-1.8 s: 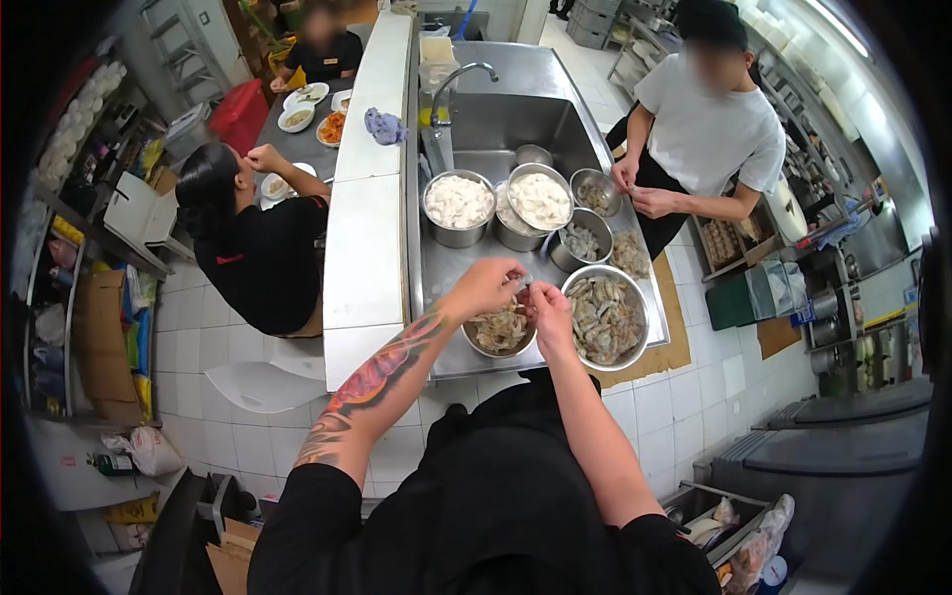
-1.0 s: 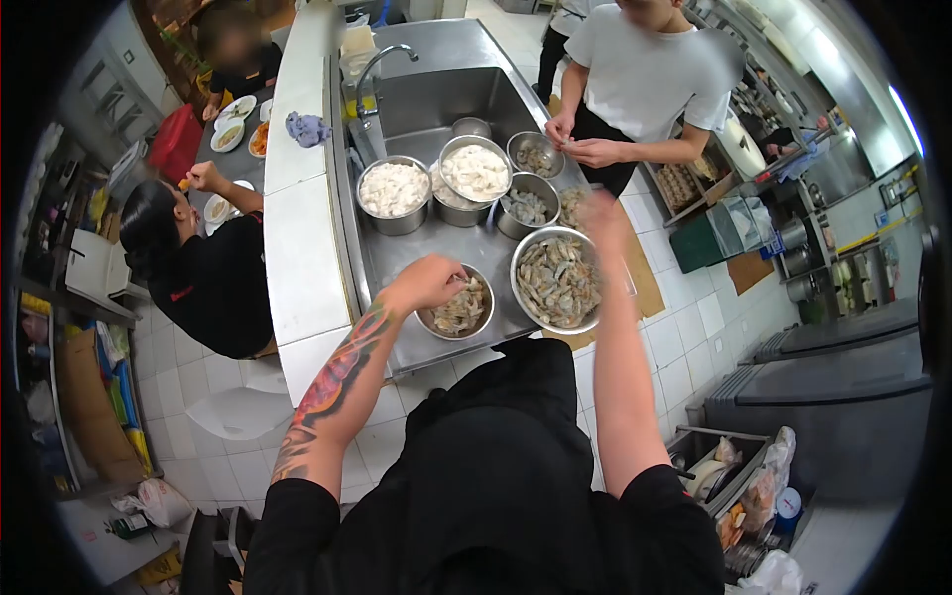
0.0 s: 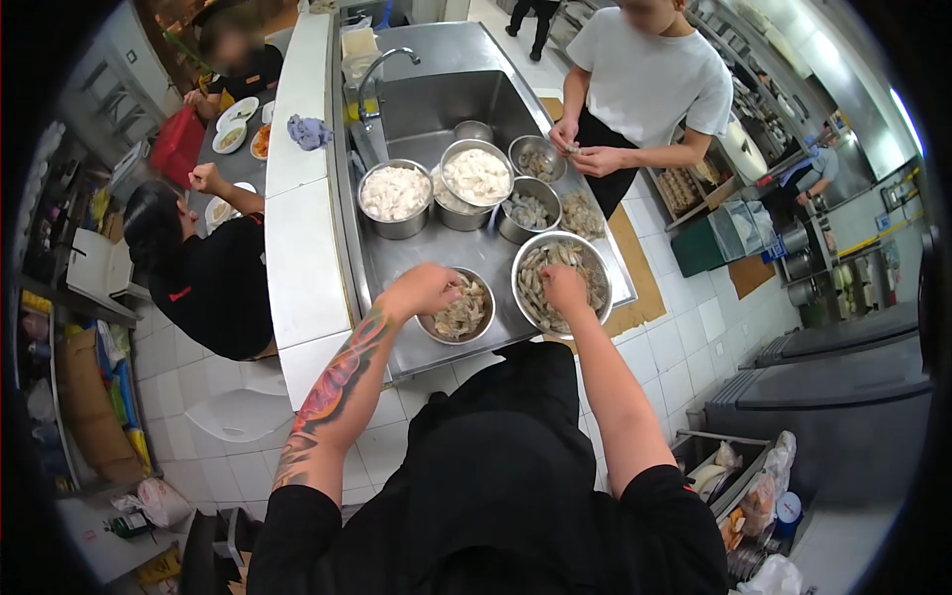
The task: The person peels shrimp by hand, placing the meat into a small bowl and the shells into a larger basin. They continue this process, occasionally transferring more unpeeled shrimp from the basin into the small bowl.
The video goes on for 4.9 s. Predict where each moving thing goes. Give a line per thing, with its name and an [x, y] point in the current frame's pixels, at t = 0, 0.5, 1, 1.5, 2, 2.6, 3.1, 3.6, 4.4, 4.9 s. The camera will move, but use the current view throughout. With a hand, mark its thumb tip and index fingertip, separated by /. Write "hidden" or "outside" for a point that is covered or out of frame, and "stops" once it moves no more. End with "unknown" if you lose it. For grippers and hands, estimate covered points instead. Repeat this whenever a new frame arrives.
raw grey shrimp: hidden hidden [552, 267] [465, 279] [459, 269] [460, 269] [455, 269] [461, 269] [461, 268] [464, 275]
left hand: [456, 291]/[456, 281] [455, 293]/[457, 284] [463, 289]/[465, 279] [462, 286]/[466, 271] [459, 268]/[461, 262] [455, 261]/[458, 255] [446, 269]/[448, 258] [453, 271]/[452, 265] [457, 261]/[460, 255] [464, 261]/[463, 253]
right hand: [547, 278]/[544, 269] [544, 281]/[543, 273] [550, 267]/[552, 261] [477, 272]/[469, 267] [460, 274]/[456, 271] [466, 268]/[460, 270] [461, 274]/[461, 259] [463, 272]/[463, 264] [468, 265]/[463, 260] [476, 260]/[469, 257]

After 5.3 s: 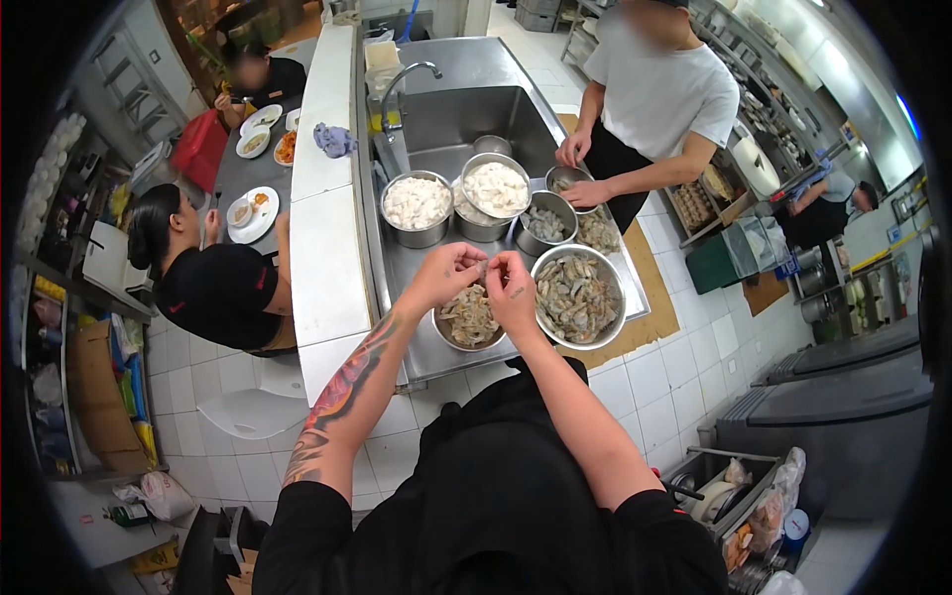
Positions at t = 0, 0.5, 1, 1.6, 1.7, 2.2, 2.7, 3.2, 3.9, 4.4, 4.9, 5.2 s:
raw grey shrimp: [485, 268] [481, 267] [484, 272] [478, 270] [476, 271] [481, 271] [480, 273] [479, 260] [480, 261] [477, 266] [614, 250] [599, 221]
left hand: [484, 269]/[483, 255] [465, 255]/[469, 247] [477, 259]/[476, 250] [474, 263]/[473, 258] [474, 264]/[470, 260] [475, 257]/[474, 252] [474, 262]/[470, 260] [474, 251]/[476, 244] [477, 257]/[482, 246] [472, 258]/[472, 250] [481, 295]/[484, 285] [483, 293]/[483, 282]
right hand: [493, 264]/[495, 258] [498, 278]/[492, 277] [493, 265]/[488, 275] [482, 271]/[478, 262] [477, 271]/[475, 262] [487, 280]/[484, 278] [477, 272]/[478, 263] [486, 289]/[483, 279] [485, 262]/[479, 260] [487, 271]/[479, 260] [635, 229]/[626, 228] [599, 222]/[601, 224]

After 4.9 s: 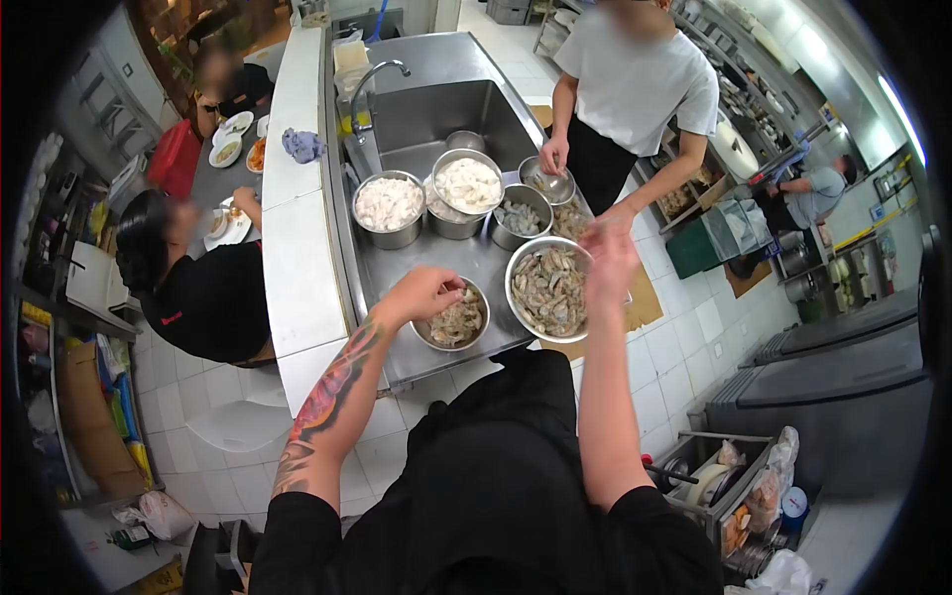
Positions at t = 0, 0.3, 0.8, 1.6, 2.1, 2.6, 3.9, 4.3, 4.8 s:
raw grey shrimp: [591, 242] [575, 213] hidden hidden hidden hidden hidden hidden hidden
raw grey shrimp: hidden hidden hidden [520, 264] [449, 278] [453, 281] [451, 271] [456, 276] [445, 280]
left hand: [457, 295]/[460, 284] [460, 293]/[459, 281] [458, 293]/[457, 284] [470, 288]/[474, 274] [448, 269]/[448, 263] [444, 281]/[451, 270] [451, 268]/[454, 257] [450, 264]/[457, 258] [439, 276]/[440, 267]
right hand: [611, 220]/[602, 219] [574, 214]/[576, 215] [547, 289]/[544, 279] [525, 267]/[530, 261] [448, 284]/[451, 279] [452, 279]/[452, 261] [457, 271]/[453, 274] [459, 274]/[454, 279] [454, 283]/[452, 271]

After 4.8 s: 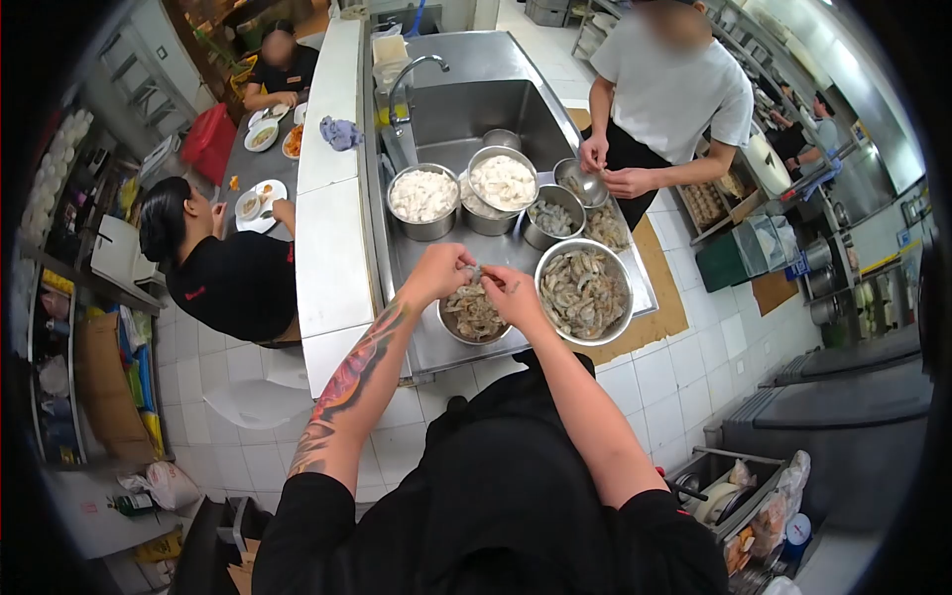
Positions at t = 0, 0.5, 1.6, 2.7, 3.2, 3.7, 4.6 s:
right hand: [484, 277]/[483, 265] [481, 272]/[475, 265] [493, 269]/[485, 267] [496, 261]/[495, 258] [502, 268]/[491, 268] [493, 268]/[490, 278] [477, 264]/[476, 257]

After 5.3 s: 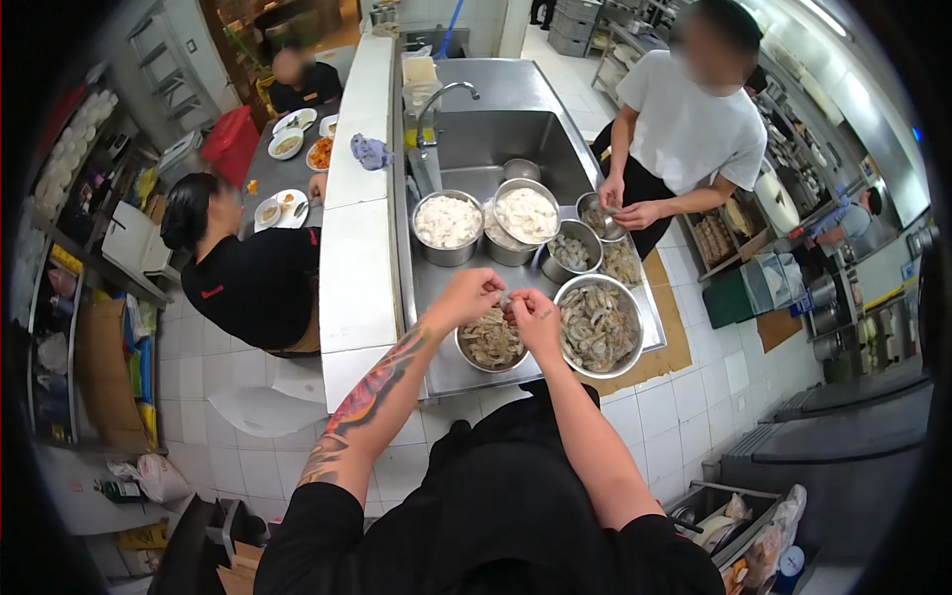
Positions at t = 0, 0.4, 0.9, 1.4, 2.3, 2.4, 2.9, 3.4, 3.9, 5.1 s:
raw grey shrimp: [504, 299] [502, 299] [507, 304] [508, 307] [502, 291] [508, 294] [719, 318] hidden hidden hidden
left hand: [498, 293]/[499, 285] [498, 297]/[498, 289] [501, 299]/[500, 291] [504, 306]/[503, 298] [500, 281]/[503, 274] [504, 286]/[505, 276] [506, 306]/[504, 281] [508, 315]/[506, 295] [503, 314]/[504, 296] [498, 325]/[496, 307]
right hand: [515, 295]/[509, 291] [502, 302]/[504, 296] [504, 303]/[506, 300] [506, 308]/[509, 305] [511, 308]/[504, 300] [519, 293]/[509, 287] [728, 320]/[726, 314] [655, 284]/[652, 279] [612, 312]/[609, 309] [599, 340]/[604, 337]

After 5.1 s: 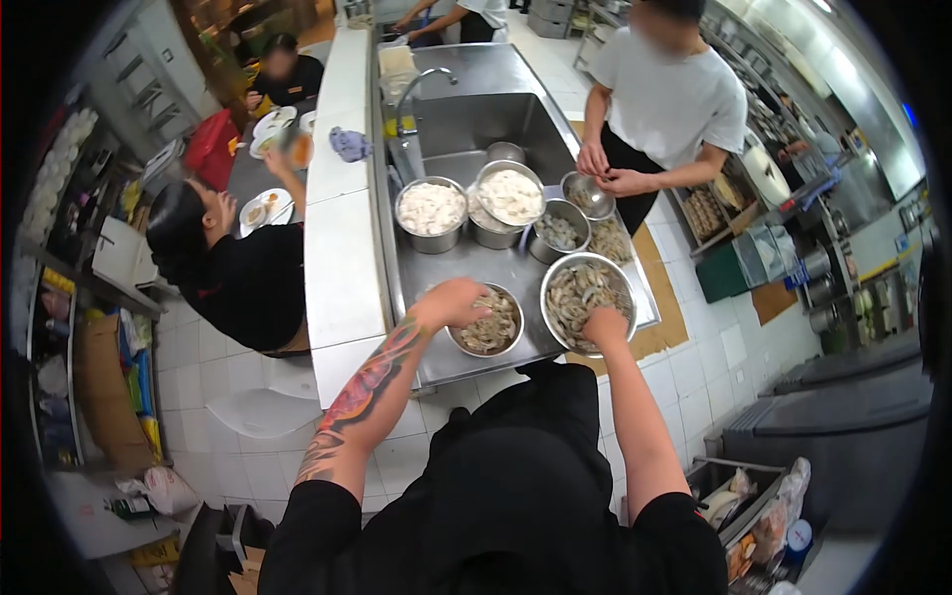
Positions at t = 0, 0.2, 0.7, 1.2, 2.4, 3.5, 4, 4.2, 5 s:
raw grey shrimp: hidden [610, 306] [549, 275] [494, 291] [480, 255] [487, 278] stops
left hand: [487, 310]/[485, 291] [488, 310]/[485, 292] [506, 288]/[512, 271] [492, 280]/[488, 279] [475, 243]/[480, 232] [483, 273]/[484, 265] [479, 281]/[480, 274] [483, 282]/[481, 277] [489, 279]/[486, 276]
right hand: [592, 319]/[597, 316] [609, 305]/[614, 309] [556, 276]/[559, 273] [493, 293]/[495, 285] [479, 296]/[467, 283] [494, 280]/[491, 279] [488, 291]/[488, 277] [488, 288]/[486, 277] [494, 284]/[493, 275]

